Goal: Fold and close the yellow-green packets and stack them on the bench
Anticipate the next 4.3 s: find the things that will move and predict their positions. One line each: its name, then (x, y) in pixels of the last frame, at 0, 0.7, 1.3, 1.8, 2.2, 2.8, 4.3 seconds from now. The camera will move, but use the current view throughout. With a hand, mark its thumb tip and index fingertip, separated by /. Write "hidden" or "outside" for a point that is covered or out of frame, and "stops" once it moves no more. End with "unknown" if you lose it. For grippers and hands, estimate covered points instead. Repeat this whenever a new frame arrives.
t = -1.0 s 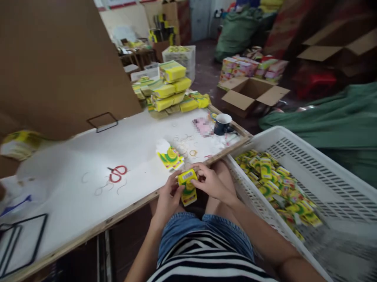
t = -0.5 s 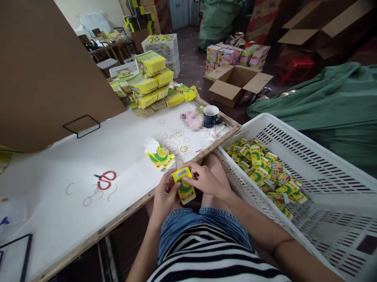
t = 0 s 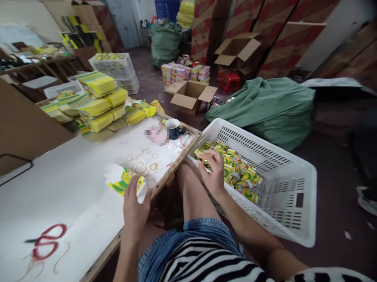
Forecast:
yellow-green packet: (124, 181) (127, 180) (126, 178) (119, 187) (148, 184) (152, 200) (169, 205)
left hand: (152, 189)/(142, 177) (136, 192)/(130, 182) (135, 192)/(134, 186) (123, 202)/(127, 193) (151, 216)/(154, 208) (144, 205)/(158, 196) (167, 205)/(164, 190)
right hand: (195, 165)/(191, 161) (170, 191)/(167, 192) (170, 195)/(166, 196) (166, 200)/(163, 202) (160, 192)/(160, 190) (163, 199)/(164, 195) (172, 196)/(167, 187)

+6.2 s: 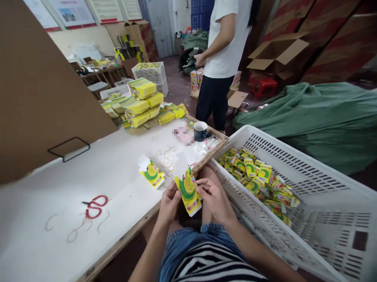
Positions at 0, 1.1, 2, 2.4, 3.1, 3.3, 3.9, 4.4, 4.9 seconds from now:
yellow-green packet: (188, 190) (192, 201) (192, 196) (196, 194) hidden hidden hidden hidden hidden
yellow-green packet: (153, 172) (153, 172) (153, 172) (153, 172) (148, 169) (187, 181) (190, 198) (188, 201) (195, 193)
left hand: (181, 193)/(184, 181) (190, 199)/(186, 185) (191, 195)/(188, 180) (194, 193)/(190, 178) (151, 187)/(155, 181) (178, 206)/(186, 198) (186, 199)/(192, 186) (185, 192)/(189, 187) (191, 192)/(185, 182)
right hand: (197, 187)/(196, 184) (196, 190)/(192, 183) (195, 188)/(192, 180) (203, 181)/(198, 176) (202, 178)/(195, 181) (196, 180)/(192, 186) (192, 192)/(193, 189) (193, 194)/(192, 192) (196, 188)/(198, 189)

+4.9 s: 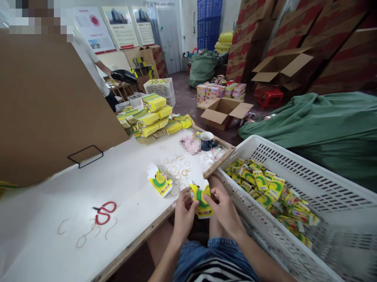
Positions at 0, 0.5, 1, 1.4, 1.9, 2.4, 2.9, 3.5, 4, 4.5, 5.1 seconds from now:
yellow-green packet: (202, 200) (203, 201) (205, 208) (201, 200) (203, 202) (205, 204) hidden hidden hidden hidden hidden
yellow-green packet: (160, 180) (160, 180) (160, 180) (160, 180) (160, 180) (160, 180) (162, 179) (191, 188) (193, 202) (194, 199) (201, 207)
left hand: (199, 199)/(192, 189) (199, 204)/(192, 183) (204, 210)/(194, 191) (198, 203)/(195, 188) (202, 202)/(198, 186) (205, 204)/(200, 188) (170, 190)/(168, 182) (184, 209)/(188, 202) (186, 200)/(193, 192) (192, 195)/(192, 194) (199, 208)/(195, 193)
right hand: (203, 195)/(205, 196) (207, 197)/(205, 182) (206, 193)/(205, 192) (209, 194)/(203, 189) (204, 197)/(203, 186) (207, 194)/(203, 188) (231, 180)/(229, 177) (201, 189)/(195, 192) (199, 196)/(199, 195) (199, 197)/(199, 198) (205, 197)/(201, 192)

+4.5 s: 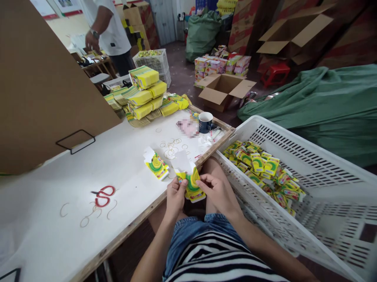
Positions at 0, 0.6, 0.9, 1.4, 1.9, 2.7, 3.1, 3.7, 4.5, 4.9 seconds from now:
yellow-green packet: (191, 183) (198, 191) (199, 193) (197, 187) (196, 186) hidden hidden hidden hidden hidden
yellow-green packet: (157, 164) (157, 164) (157, 164) (157, 164) (157, 164) (157, 164) (154, 166) (185, 173) (189, 186) (194, 182)
left hand: (189, 179)/(189, 178) (196, 192)/(193, 177) (198, 192)/(189, 170) (195, 187)/(193, 174) (195, 186)/(193, 172) (176, 177)/(170, 164) (164, 178)/(164, 174) (186, 198)/(192, 189) (187, 178)/(187, 173) (192, 184)/(181, 166)
right hand: (196, 181)/(196, 181) (202, 181)/(198, 176) (204, 178)/(201, 170) (200, 181)/(197, 172) (200, 180)/(198, 171) (232, 159)/(232, 153) (206, 173)/(203, 173) (197, 175)/(193, 178) (195, 182)/(196, 184) (198, 181)/(198, 165)

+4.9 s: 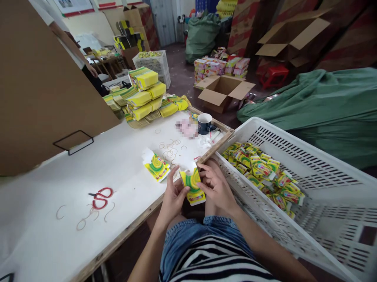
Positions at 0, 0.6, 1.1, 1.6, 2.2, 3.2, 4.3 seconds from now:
yellow-green packet: (192, 185) (200, 194) (203, 199) (206, 212) hidden hidden hidden
yellow-green packet: (157, 166) (157, 166) (157, 166) (157, 166) (155, 165) (190, 190) (206, 188)
left hand: (191, 187)/(179, 168) (196, 197)/(187, 172) (198, 198)/(194, 179) (200, 203)/(194, 181) (168, 179)/(165, 169) (180, 190)/(182, 178) (202, 188)/(197, 172)
right hand: (197, 183)/(197, 167) (202, 178)/(199, 173) (201, 190)/(198, 176) (203, 187)/(197, 177) (244, 164)/(243, 158) (196, 188)/(197, 182) (209, 182)/(205, 171)

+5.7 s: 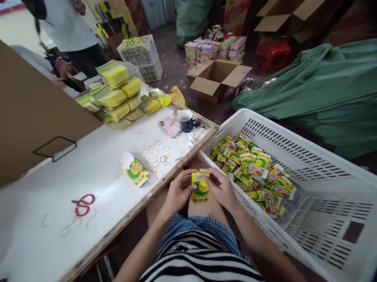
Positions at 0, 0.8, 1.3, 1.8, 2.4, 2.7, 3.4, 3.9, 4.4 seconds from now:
yellow-green packet: (135, 170) (162, 177) (165, 191) (169, 192) (171, 190) (175, 200) (172, 191) (175, 191) (172, 194)
left hand: (197, 185)/(196, 170) (144, 201)/(148, 192) (144, 198)/(158, 187) (150, 194)/(160, 183) (157, 195)/(151, 175) (160, 203)/(157, 185) (161, 195)/(160, 181) (161, 196)/(161, 180) (157, 193)/(157, 184)
right hand: (207, 175)/(202, 172) (157, 183)/(158, 184) (158, 190)/(162, 186) (159, 193)/(163, 185) (164, 190)/(166, 173) (167, 188)/(167, 190) (166, 190)/(164, 178) (168, 189)/(167, 178) (165, 185)/(164, 183)

